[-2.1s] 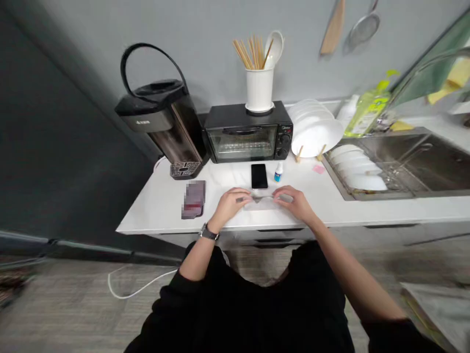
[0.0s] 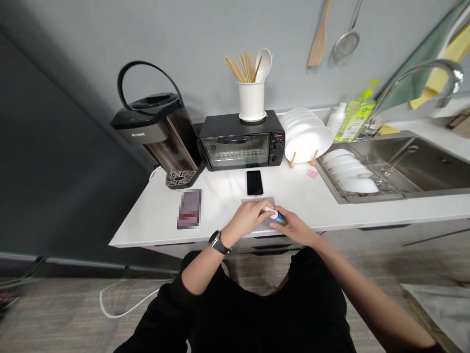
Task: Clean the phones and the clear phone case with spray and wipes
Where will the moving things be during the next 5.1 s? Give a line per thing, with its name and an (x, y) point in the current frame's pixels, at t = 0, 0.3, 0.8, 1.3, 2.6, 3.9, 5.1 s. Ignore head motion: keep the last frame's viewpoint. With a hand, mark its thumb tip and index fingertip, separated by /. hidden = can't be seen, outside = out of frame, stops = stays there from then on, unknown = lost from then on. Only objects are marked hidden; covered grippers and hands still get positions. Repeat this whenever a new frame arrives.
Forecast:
small white and blue spray bottle: (277, 216) (290, 220) (295, 226) (289, 226) (271, 207) (273, 208) (293, 176)
left hand: (275, 212)/(275, 211) (213, 195)/(218, 195) (238, 205)/(238, 210) (238, 207)/(237, 210) (238, 207)/(239, 209) (238, 206)/(238, 208) (252, 206)/(250, 193)
right hand: (272, 223)/(267, 215) (288, 226)/(282, 227) (296, 215)/(285, 215) (287, 216)/(280, 214) (268, 208)/(262, 202) (270, 210)/(265, 206) (287, 183)/(297, 161)

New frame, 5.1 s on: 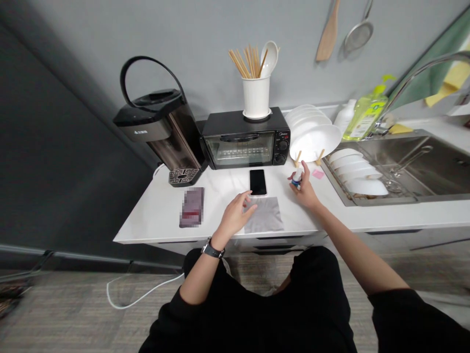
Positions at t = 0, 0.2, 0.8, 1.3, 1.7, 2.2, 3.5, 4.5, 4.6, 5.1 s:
grey cleaning cloth: (264, 215) (264, 215) (264, 215) (264, 215) (264, 215) (264, 215) (264, 215) (264, 215) (263, 217) (293, 195)
black smartphone: (258, 181) (257, 182) (259, 184) (275, 222) (270, 214) (271, 217) (259, 179) stops
clear phone case: hidden hidden hidden (277, 218) (272, 215) (275, 216) (272, 215) (250, 209) (234, 213) (262, 210)
left hand: (255, 207)/(253, 193) (258, 192)/(248, 188) (253, 196)/(252, 177) (266, 237)/(267, 214) (268, 227)/(258, 202) (271, 229)/(259, 204) (259, 190)/(258, 172) (249, 226)/(238, 204) (238, 225)/(226, 205) (259, 225)/(251, 200)
right hand: (291, 183)/(302, 161) (287, 174)/(303, 154) (294, 196)/(291, 189) (281, 199)/(275, 207) (284, 204)/(278, 202) (287, 204)/(279, 201) (297, 196)/(292, 193) (282, 197)/(277, 194) (274, 201)/(276, 196) (304, 196)/(304, 200)

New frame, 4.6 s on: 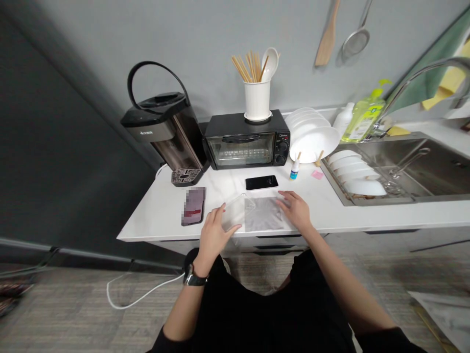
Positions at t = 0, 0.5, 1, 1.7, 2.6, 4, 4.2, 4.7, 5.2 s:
grey cleaning cloth: (264, 214) (294, 191) (251, 219) (273, 209) (262, 218) (270, 223) (279, 215) (267, 215) (272, 216)
clear phone case: (235, 212) (263, 208) (263, 210) (264, 211) stops
left hand: (239, 223)/(228, 203) (260, 223)/(252, 199) (257, 224)/(251, 195) (260, 227)/(252, 194) (257, 228)/(254, 195) (261, 226)/(262, 198) stops
right hand: (275, 200)/(276, 195) (303, 195)/(304, 198) (247, 235)/(245, 220) (273, 224)/(271, 217) (261, 233)/(259, 224) (266, 230)/(263, 223) (268, 223)/(268, 211) (262, 225)/(265, 211) (261, 226)/(264, 212)

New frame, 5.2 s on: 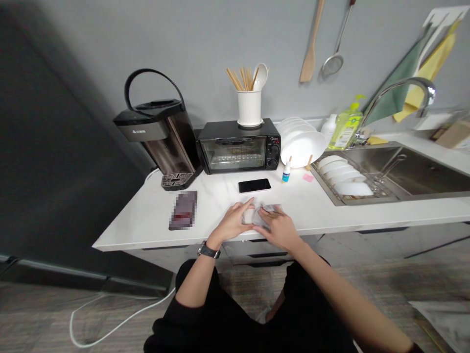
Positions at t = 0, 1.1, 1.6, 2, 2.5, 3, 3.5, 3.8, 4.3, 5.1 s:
grey cleaning cloth: (264, 214) (250, 220) (251, 218) (261, 214) (254, 215) (252, 215) (255, 215) (276, 214) (280, 216) (258, 218)
right hand: (254, 228)/(257, 214) (240, 238)/(243, 223) (241, 239)/(243, 221) (249, 232)/(252, 216) (246, 234)/(248, 218) (246, 233)/(249, 216) (246, 234)/(248, 217) (273, 226)/(270, 219) (276, 226)/(274, 219) (252, 234)/(251, 224)

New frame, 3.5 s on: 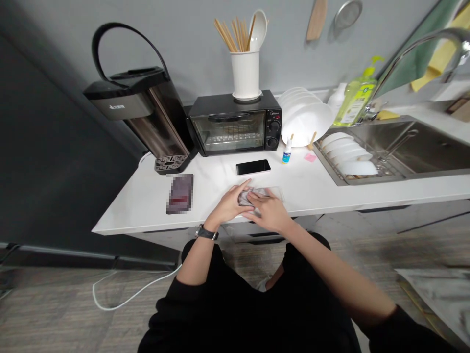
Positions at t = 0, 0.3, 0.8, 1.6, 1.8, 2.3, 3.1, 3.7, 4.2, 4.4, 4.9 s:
grey cleaning cloth: (253, 197) (276, 196) (279, 198) (256, 201) (276, 196) (279, 196) (260, 198) (275, 196) (268, 197) (268, 193) (274, 191)
right hand: (244, 216)/(247, 200) (272, 208)/(269, 201) (275, 208)/(273, 201) (251, 217)/(249, 207) (274, 206)/(271, 199) (275, 205)/(271, 199) (254, 215)/(252, 205) (271, 207)/(267, 201) (267, 206)/(263, 203) (261, 204)/(261, 194) (267, 201)/(267, 193)

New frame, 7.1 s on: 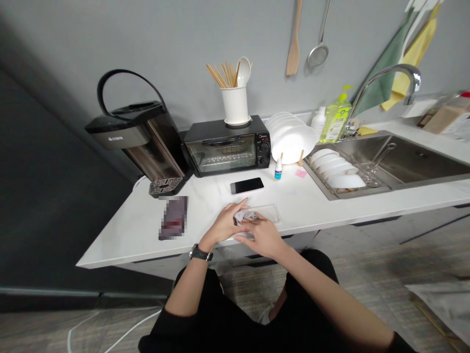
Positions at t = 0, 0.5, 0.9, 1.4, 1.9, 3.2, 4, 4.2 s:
grey cleaning cloth: (246, 219) (249, 217) (250, 214) (247, 217) (247, 216) (254, 213) (258, 219) (248, 214)
right hand: (236, 237)/(240, 227) (237, 237)/(241, 228) (239, 231)/(245, 222) (239, 236)/(243, 223) (238, 237)/(242, 224) (257, 225)/(249, 215) (262, 234)/(255, 225) (247, 228)/(241, 216)

